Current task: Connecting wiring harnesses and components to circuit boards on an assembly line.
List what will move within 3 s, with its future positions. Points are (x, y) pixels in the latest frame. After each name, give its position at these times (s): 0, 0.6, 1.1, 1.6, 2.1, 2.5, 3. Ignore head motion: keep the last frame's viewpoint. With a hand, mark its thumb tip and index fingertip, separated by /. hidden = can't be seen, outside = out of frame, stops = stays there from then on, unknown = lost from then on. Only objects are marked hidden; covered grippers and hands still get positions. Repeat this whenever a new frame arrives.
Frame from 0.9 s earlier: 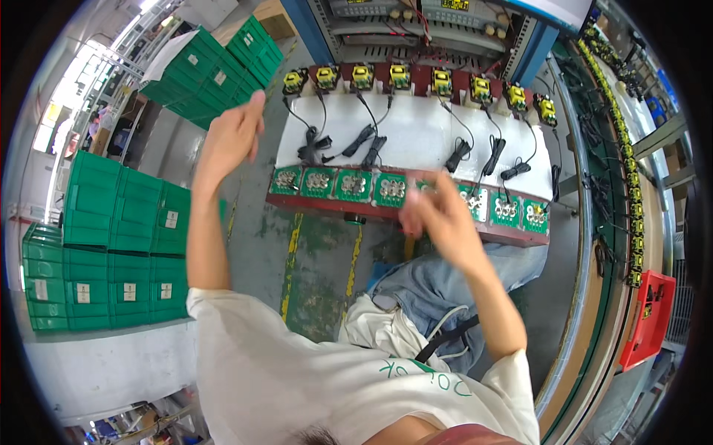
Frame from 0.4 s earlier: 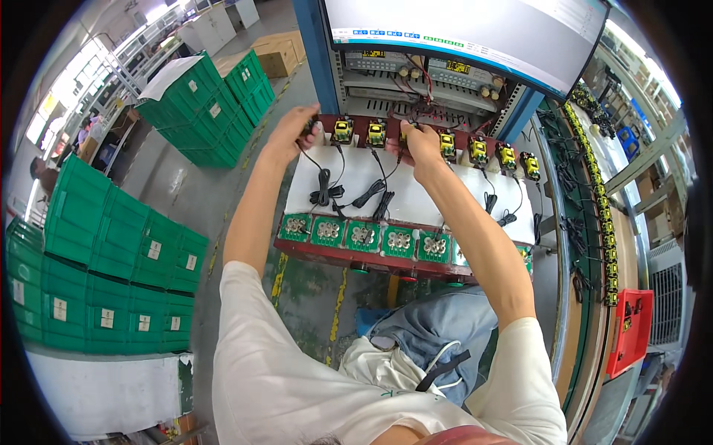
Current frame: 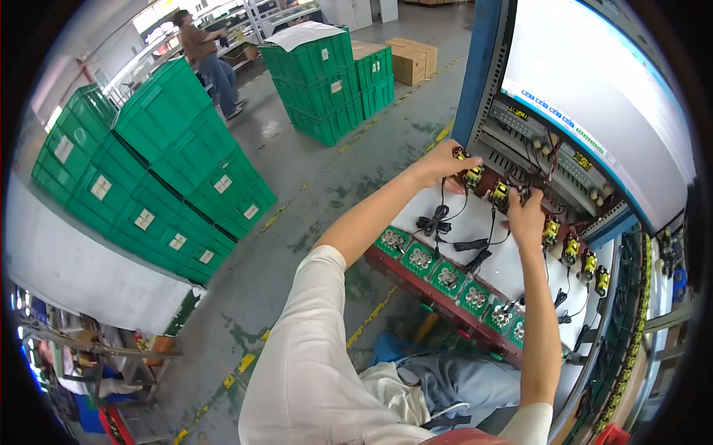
yellow circuit board with black cable: (460, 156) (456, 122) (577, 392) outside outside hidden hidden
yellow circuit board with black cable: (472, 176) (481, 127) (568, 423) outside outside hidden hidden
yellow circuit board with black cable: (500, 195) (517, 147) (584, 442) outside outside outside hidden
yellow circuit board with black cable: (524, 196) (536, 161) hidden hidden outside hidden hidden
left hand: (480, 165)/(468, 163) (481, 117)/(479, 111) (563, 432)/(594, 377) outside outside outside outside
right hand: (515, 190)/(530, 194) (528, 145)/(523, 144) outside/(618, 421) unknown

